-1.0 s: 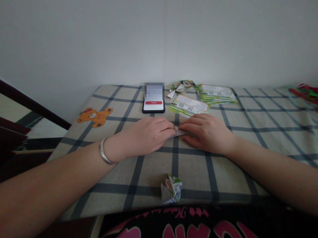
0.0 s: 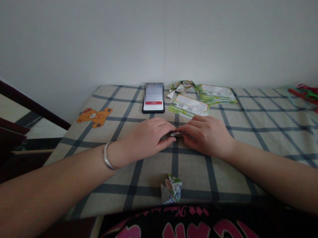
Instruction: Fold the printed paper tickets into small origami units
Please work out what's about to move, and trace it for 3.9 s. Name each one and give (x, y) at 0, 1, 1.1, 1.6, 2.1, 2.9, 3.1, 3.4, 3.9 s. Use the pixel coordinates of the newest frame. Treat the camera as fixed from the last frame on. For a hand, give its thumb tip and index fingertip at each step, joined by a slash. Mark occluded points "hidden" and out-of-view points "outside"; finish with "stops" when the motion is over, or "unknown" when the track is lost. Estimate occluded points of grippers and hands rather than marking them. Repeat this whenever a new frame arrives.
left hand: (174, 139)/(175, 132) (173, 133)/(171, 130) (174, 134)/(171, 130) (172, 134)/(171, 128) (169, 133)/(172, 128) (168, 133)/(174, 129) stops
right hand: (184, 134)/(180, 132) (180, 136)/(175, 128) (179, 136)/(175, 128) (179, 139)/(174, 128) (178, 138)/(176, 130) (178, 134)/(178, 133) (178, 134)/(180, 133) (181, 134)/(181, 135) (184, 139)/(176, 137)

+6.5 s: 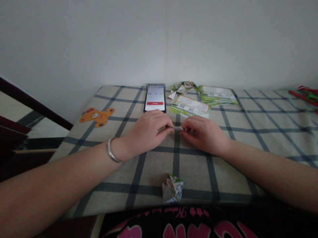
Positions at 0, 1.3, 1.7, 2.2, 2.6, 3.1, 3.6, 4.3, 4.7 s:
left hand: (173, 129)/(170, 130) (174, 131)/(170, 132) (177, 132)/(176, 127) (178, 133)/(177, 131) (176, 134)/(175, 135) (170, 131)/(173, 131) (169, 129)/(172, 129) (166, 127)/(170, 127) (171, 128)/(175, 130)
right hand: (182, 133)/(183, 133) (184, 132)/(182, 132) (183, 133)/(182, 132) (182, 133)/(180, 131) (182, 136)/(180, 137) (185, 134)/(183, 135) (184, 132)/(187, 132) (190, 131)/(183, 128) (181, 133)/(181, 128)

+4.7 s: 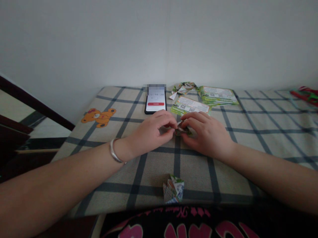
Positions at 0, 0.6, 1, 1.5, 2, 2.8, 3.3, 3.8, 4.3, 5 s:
small folded paper origami unit: (182, 130) (184, 133) (182, 134) (183, 134) (183, 133) (181, 132) (179, 135) stops
left hand: (172, 129)/(176, 131) (177, 134)/(182, 135) (178, 134)/(178, 134) (177, 136)/(177, 136) (175, 136)/(175, 136) (172, 133)/(172, 134) (173, 138)/(170, 136) (173, 136)/(169, 134) (176, 135)/(169, 134) (177, 134)/(171, 135)
right hand: (182, 133)/(182, 129) (185, 134)/(183, 134) (183, 135)/(180, 134) (181, 136)/(180, 137) (188, 133)/(188, 135) (191, 136)/(190, 135) (184, 140)/(185, 136) (183, 139)/(186, 137) (182, 135)/(184, 136) (178, 135)/(186, 136)

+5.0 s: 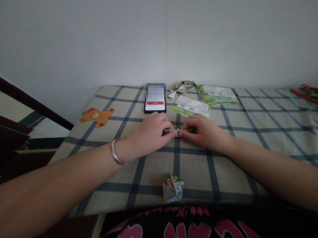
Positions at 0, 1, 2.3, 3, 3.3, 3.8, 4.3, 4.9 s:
left hand: (176, 133)/(170, 134) (175, 133)/(167, 131) (163, 134)/(166, 137) (170, 135)/(167, 132) (171, 137)/(170, 130) (171, 136)/(175, 124) (176, 138)/(171, 132) (177, 136)/(169, 138)
right hand: (178, 134)/(186, 135) (178, 133)/(186, 133) (190, 138)/(187, 140) (195, 134)/(190, 137) (186, 137)/(183, 128) (183, 137)/(179, 128) (183, 136)/(183, 133) (182, 137)/(186, 141)

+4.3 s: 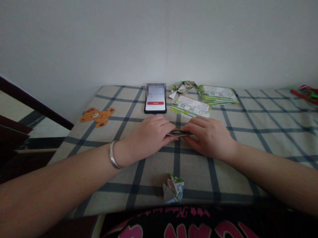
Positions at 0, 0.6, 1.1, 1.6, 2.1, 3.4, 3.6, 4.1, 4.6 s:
small folded paper origami unit: (179, 134) (179, 136) (180, 135) (180, 131) (186, 111) hidden hidden hidden hidden
left hand: (176, 138)/(172, 133) (177, 137)/(170, 139) (170, 133)/(171, 134) (171, 128)/(166, 131) (169, 122)/(165, 125) (170, 126)/(170, 126) stops
right hand: (184, 136)/(184, 133) (182, 138)/(186, 141) (181, 141)/(191, 140) (187, 135)/(194, 136) (198, 112)/(191, 111) (207, 126)/(195, 113) (207, 125)/(196, 113) (207, 123)/(195, 114) (205, 117)/(199, 112)

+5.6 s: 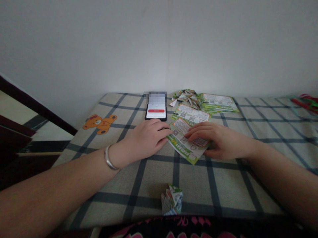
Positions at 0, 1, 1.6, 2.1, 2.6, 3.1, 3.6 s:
green and white printed paper ticket: (189, 140) (190, 147) (188, 146) (190, 147) (191, 145) (188, 147) (185, 147)
left hand: (167, 139)/(173, 134) (172, 138)/(170, 136) (172, 146)/(174, 136) (174, 145)/(177, 142) (175, 145)/(179, 142) (173, 142)/(176, 142) (171, 141)/(174, 134)
right hand: (204, 150)/(189, 144) (192, 147)/(192, 148) (190, 141)/(190, 137) (190, 140)/(192, 134) (189, 139)/(194, 135) (189, 138)/(192, 136) (188, 139)/(187, 134)

